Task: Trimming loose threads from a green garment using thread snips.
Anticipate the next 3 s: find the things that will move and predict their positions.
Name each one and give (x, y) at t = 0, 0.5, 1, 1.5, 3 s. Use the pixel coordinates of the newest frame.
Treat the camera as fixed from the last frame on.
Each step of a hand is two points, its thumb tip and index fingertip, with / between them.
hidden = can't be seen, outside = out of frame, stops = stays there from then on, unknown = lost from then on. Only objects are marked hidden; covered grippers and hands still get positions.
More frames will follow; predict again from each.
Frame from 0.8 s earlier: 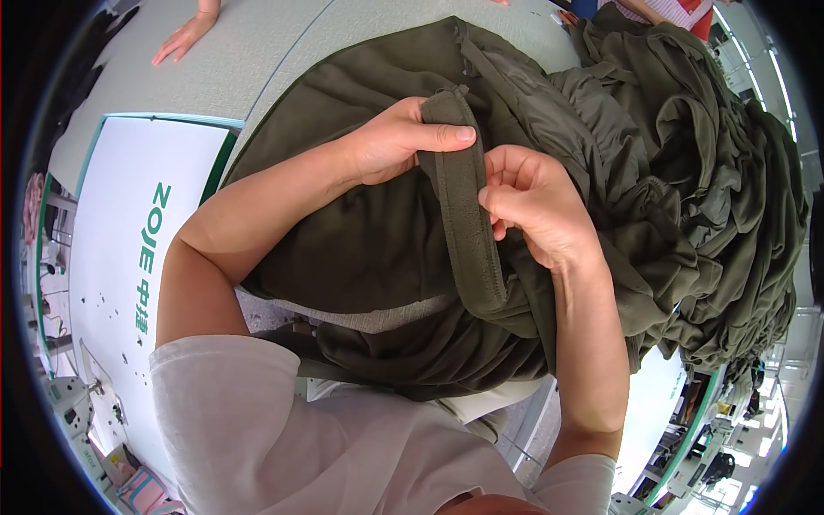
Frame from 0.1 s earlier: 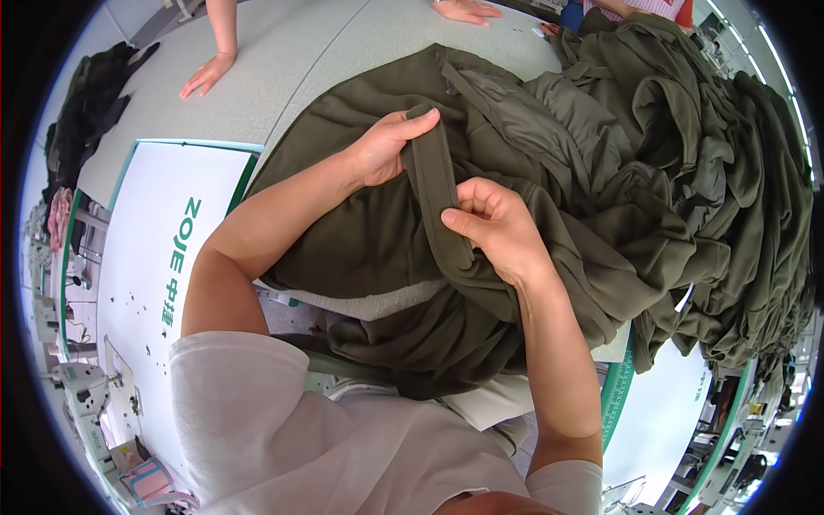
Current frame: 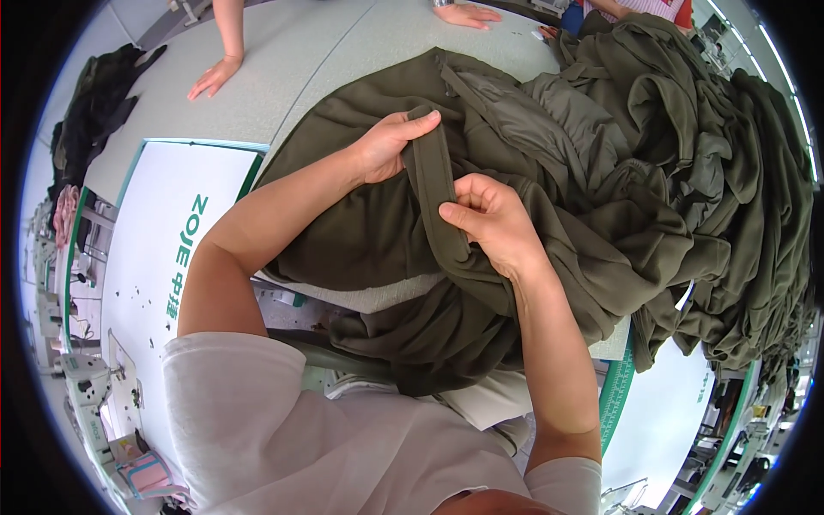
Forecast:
olive green garment: (431, 209) (445, 218) (466, 228) (456, 223) (454, 220)
left hand: (436, 114)/(444, 129) (442, 159)/(432, 154) (480, 185)/(480, 161) (461, 171)/(455, 163) (461, 176)/(458, 170)
right hand: (440, 210)/(443, 202) (450, 205)/(451, 188) (498, 159)/(495, 166) (477, 177)/(473, 173) (464, 154)/(459, 162)

